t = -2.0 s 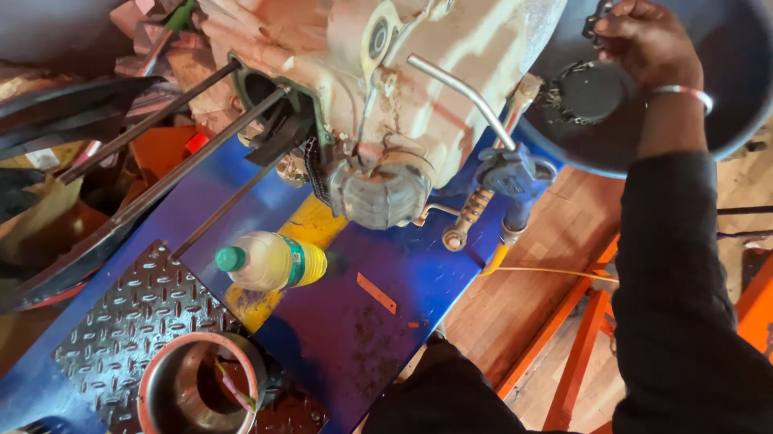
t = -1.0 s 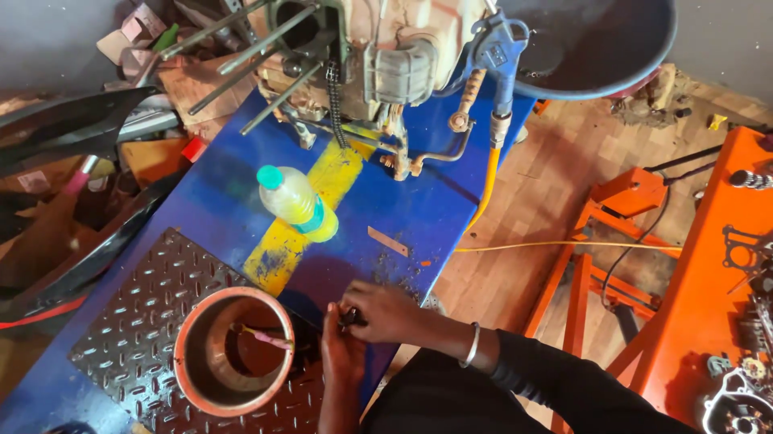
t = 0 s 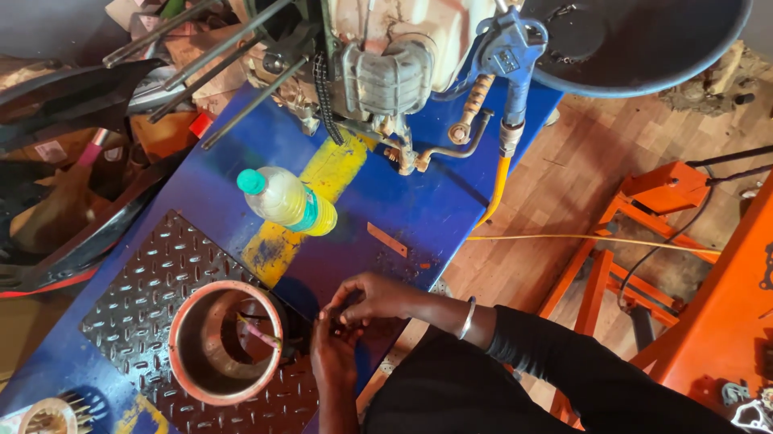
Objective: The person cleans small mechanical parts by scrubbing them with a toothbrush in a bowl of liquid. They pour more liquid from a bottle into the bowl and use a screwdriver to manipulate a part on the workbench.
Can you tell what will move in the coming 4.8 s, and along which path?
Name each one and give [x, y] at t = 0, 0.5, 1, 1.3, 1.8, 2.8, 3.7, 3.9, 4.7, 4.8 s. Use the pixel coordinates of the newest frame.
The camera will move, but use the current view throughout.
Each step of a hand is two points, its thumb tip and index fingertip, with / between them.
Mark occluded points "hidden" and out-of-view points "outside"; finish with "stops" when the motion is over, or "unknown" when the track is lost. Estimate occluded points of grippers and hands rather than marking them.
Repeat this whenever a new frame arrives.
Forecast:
small dark metal rocker arms: [342, 318] [334, 313] [334, 301] [336, 312] [334, 316] [319, 296] [319, 296] [319, 296] [328, 300] [334, 296]
short steel shaft pins: hidden hidden [318, 319] [310, 340] [325, 335] [327, 359] [341, 356] [344, 356] [319, 402] [305, 402]
left hand: [318, 314]/[333, 304] [318, 315]/[324, 306] [327, 315]/[330, 306] [286, 345]/[313, 315] [325, 336]/[330, 326] [300, 351]/[325, 333] [328, 326]/[325, 313] [319, 345]/[341, 342] [305, 384]/[315, 375] [301, 394]/[313, 384]
right hand: [343, 317]/[334, 307] [344, 310]/[332, 302] [347, 300]/[330, 287] [343, 309]/[328, 292] [347, 317]/[333, 296] [339, 343]/[338, 332] [346, 306]/[346, 308] [316, 346]/[311, 337] [330, 320]/[324, 285] [334, 317]/[334, 283]

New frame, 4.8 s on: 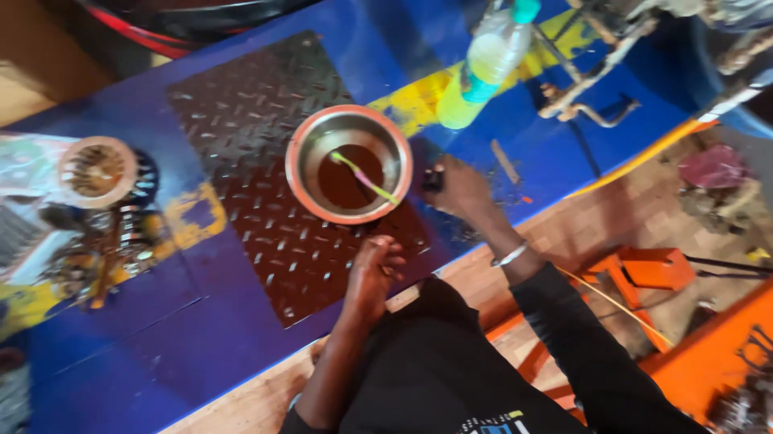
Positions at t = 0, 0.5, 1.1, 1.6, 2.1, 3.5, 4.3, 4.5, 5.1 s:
green and pink toothbrush: [364, 178] [364, 178] [370, 176] [384, 163] [370, 179] [383, 167] [412, 152] [378, 165] [381, 179]
short steel shaft pins: [378, 253] [349, 194] [336, 175] [336, 170] [341, 161] [344, 159] [340, 159] [336, 160] [348, 165]
left hand: [380, 243]/[389, 242] [309, 177]/[350, 165] [316, 161]/[320, 146] [319, 158]/[319, 148] [321, 147]/[329, 137] [323, 145]/[328, 136] [311, 148]/[330, 130] [309, 149]/[328, 130] [324, 145]/[334, 137]
right hand: [426, 197]/[441, 166] [434, 178]/[436, 163] [383, 174]/[386, 153] [406, 169]/[390, 143] [404, 202]/[375, 171] [418, 191]/[402, 164] [429, 169]/[414, 150] [398, 178]/[391, 175] [408, 207]/[387, 172]

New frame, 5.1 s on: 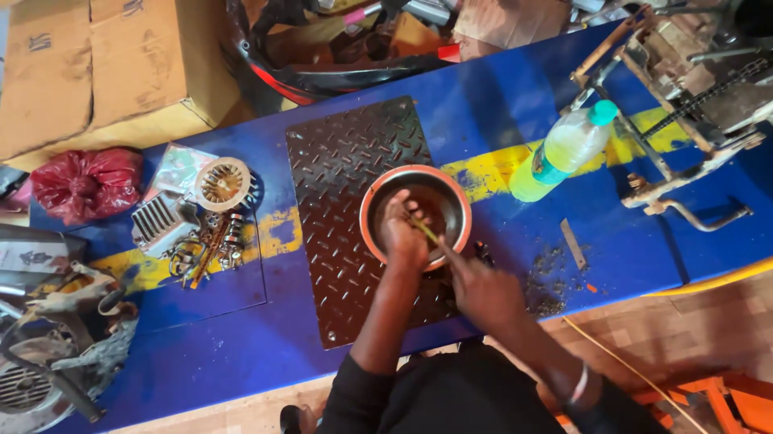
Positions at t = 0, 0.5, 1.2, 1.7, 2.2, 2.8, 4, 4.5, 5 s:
green and pink toothbrush: [435, 239] [428, 225] [430, 235] [437, 225] [431, 222] [458, 198] [457, 201] [431, 223] [416, 239]
small dark metal rocker arms: [482, 252] [482, 252] [482, 252] [482, 252] [482, 252] [482, 252] [496, 286] [393, 220] [398, 215]
left hand: [394, 198]/[404, 192] [380, 195]/[395, 197] [390, 203]/[409, 198] [382, 198]/[396, 200] [398, 194]/[414, 199] [423, 220]/[405, 210] [495, 297]/[497, 279] [373, 200]/[391, 201] [370, 196]/[398, 197]
right hand: [452, 272]/[438, 235] [450, 231]/[449, 229] [445, 270]/[434, 238] [453, 233]/[446, 229] [453, 243]/[443, 218] [478, 214]/[469, 199] [480, 218]/[470, 201] [447, 233]/[445, 229] [435, 266]/[424, 236]

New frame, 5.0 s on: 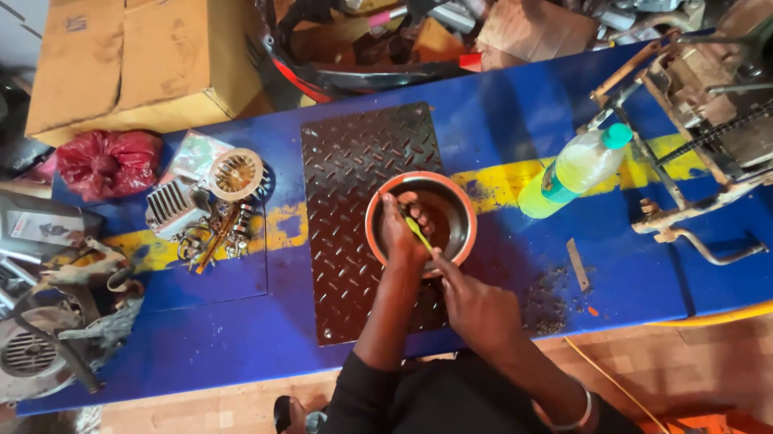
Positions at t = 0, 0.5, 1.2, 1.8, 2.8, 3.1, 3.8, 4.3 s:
green and pink toothbrush: [426, 242] [450, 202] [423, 230] [446, 221] [441, 228] [436, 223] [433, 237] [433, 226]
left hand: [386, 195]/[414, 199] [393, 197]/[421, 185] [396, 197]/[420, 200] [409, 199]/[423, 198] [393, 197]/[412, 197] [391, 192]/[415, 196] [395, 194]/[408, 198] [398, 197]/[415, 200]
right hand: [444, 270]/[435, 240] [463, 229]/[455, 208] [443, 261]/[434, 231] [460, 225]/[452, 219] [454, 236]/[448, 232] [454, 248]/[446, 221] [448, 242]/[440, 234] [451, 256]/[443, 227]

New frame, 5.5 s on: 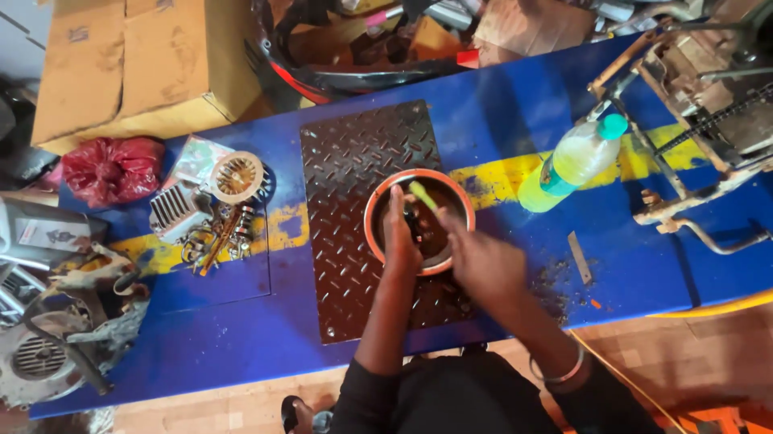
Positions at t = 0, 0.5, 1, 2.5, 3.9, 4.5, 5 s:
green and pink toothbrush: [432, 206] [451, 218] [425, 227] [452, 248] [452, 208] [429, 221] [445, 224]
small dark metal rocker arms: [411, 221] [404, 219] [399, 208] [413, 212] [416, 212] stops
left hand: [394, 187]/[414, 198] [380, 194]/[402, 200] [377, 189]/[399, 200] [397, 192]/[400, 187] [401, 189]/[414, 194] stops
right hand: [453, 241]/[444, 214] [467, 254]/[459, 231] [453, 257]/[442, 231] [479, 278]/[464, 250] [467, 231]/[459, 213] [454, 263]/[441, 234] [460, 228]/[453, 218]

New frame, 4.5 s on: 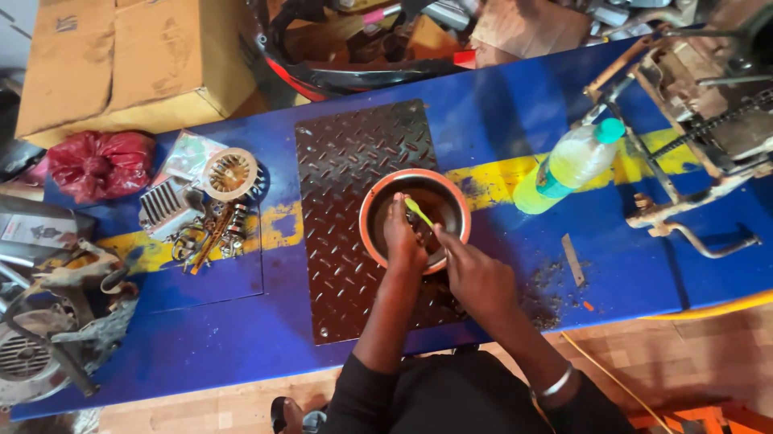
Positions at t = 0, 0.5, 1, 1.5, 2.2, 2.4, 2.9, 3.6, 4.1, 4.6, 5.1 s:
green and pink toothbrush: [426, 221] [442, 224] [420, 227] [446, 221] [430, 208] [442, 228] [420, 222] [441, 216] [430, 222] [441, 199] [429, 227]
left hand: [400, 195]/[411, 197] [397, 192]/[410, 198] [392, 199]/[405, 199] [398, 190]/[411, 195] [397, 195]/[409, 197] [382, 194]/[401, 199] [385, 195]/[400, 199] [387, 192]/[401, 196] [398, 192]/[408, 199] [398, 193]/[413, 197] [391, 197]/[411, 199]
right hand: [451, 263]/[439, 234] [457, 228]/[450, 217] [442, 261]/[430, 234] [463, 226]/[449, 211] [451, 240]/[441, 216] [453, 232]/[449, 222] [438, 256]/[432, 232] [457, 237]/[451, 224] [450, 255]/[441, 232] [450, 213]/[449, 204] [450, 257]/[443, 232]

